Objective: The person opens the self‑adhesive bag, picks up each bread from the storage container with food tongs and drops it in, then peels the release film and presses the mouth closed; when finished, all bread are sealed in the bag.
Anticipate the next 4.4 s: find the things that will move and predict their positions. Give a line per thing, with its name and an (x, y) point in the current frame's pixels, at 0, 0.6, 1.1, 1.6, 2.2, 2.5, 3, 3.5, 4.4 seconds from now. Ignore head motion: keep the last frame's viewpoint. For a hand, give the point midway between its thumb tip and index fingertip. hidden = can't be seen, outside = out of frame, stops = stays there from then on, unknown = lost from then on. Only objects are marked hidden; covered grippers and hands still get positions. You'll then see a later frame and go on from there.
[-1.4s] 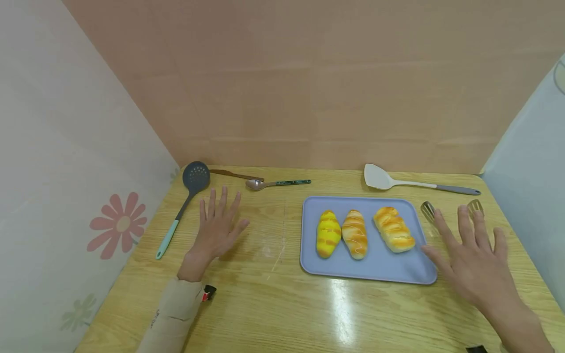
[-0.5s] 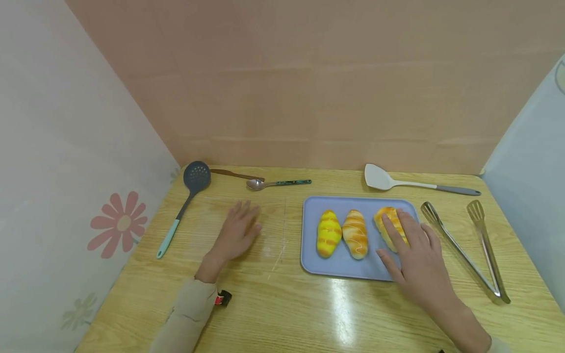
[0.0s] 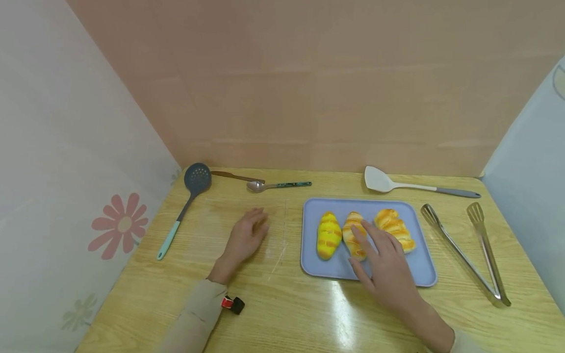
right hand: (357, 244) (318, 257) (297, 256) (282, 255) (281, 252) (283, 254) (285, 250) (293, 245) (372, 228)

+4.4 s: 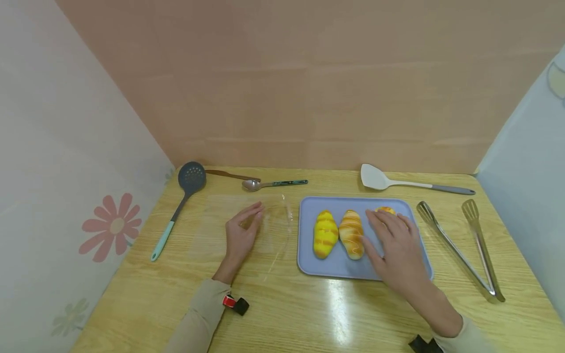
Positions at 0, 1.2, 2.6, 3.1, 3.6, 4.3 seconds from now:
metal food tongs: (467, 246) (467, 247) (465, 237) (461, 233) (437, 245) (422, 258)
rectangular orange-striped bread: (387, 212) (387, 212) (387, 212) (387, 212) (387, 212) (390, 226)
right hand: (369, 227) (477, 252) (479, 242) (481, 244) (456, 260) (437, 268)

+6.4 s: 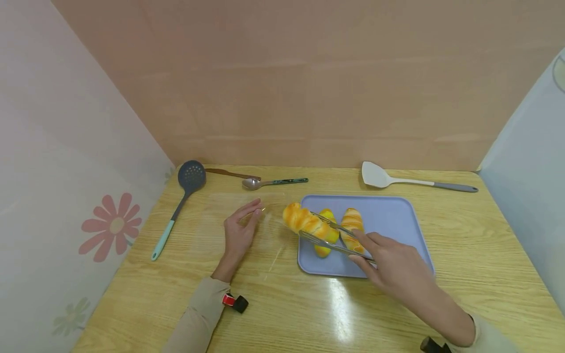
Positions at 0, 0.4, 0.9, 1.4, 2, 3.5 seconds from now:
metal food tongs: (340, 241) (327, 237) (310, 235) (298, 233) (300, 238) (286, 233)
rectangular orange-striped bread: (305, 223) (293, 221) (278, 225) (266, 227) (264, 229) (251, 224)
left hand: (265, 209) (264, 209) (266, 210) (270, 212) (268, 211) (276, 215)
right hand: (357, 249) (340, 242) (322, 243) (307, 240) (312, 246) (296, 239)

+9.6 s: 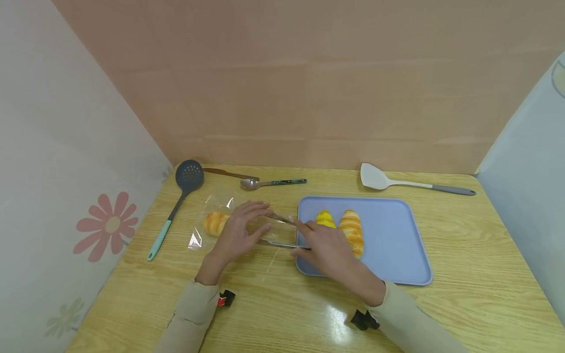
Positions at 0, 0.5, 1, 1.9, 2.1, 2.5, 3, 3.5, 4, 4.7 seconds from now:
metal food tongs: (286, 233) (296, 236) (297, 238) (299, 246) (304, 246) (310, 245) (321, 249) (353, 251) (382, 258) (395, 256)
left hand: (275, 221) (272, 214) (268, 212) (264, 211) (274, 216) (280, 222) (276, 219) stops
right hand: (297, 241) (304, 243) (306, 245) (308, 254) (313, 254) (319, 254) (332, 256) (367, 259) (398, 268) (410, 270)

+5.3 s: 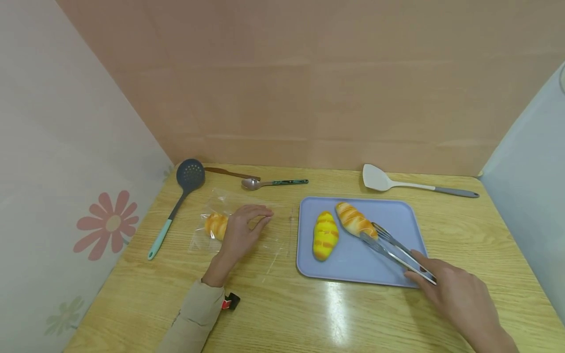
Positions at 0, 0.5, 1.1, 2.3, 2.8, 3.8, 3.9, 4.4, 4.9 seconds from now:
metal food tongs: (399, 255) (397, 250) (371, 254) (321, 243) (304, 239) (280, 232) (279, 231) (277, 231) (281, 235)
oval orange-striped bread: (356, 222) (348, 216) (319, 230) (275, 225) (260, 216) (239, 211) stops
right hand: (418, 270) (415, 265) (390, 268) (335, 252) (313, 248) (285, 239) (284, 239) (284, 242) (289, 245)

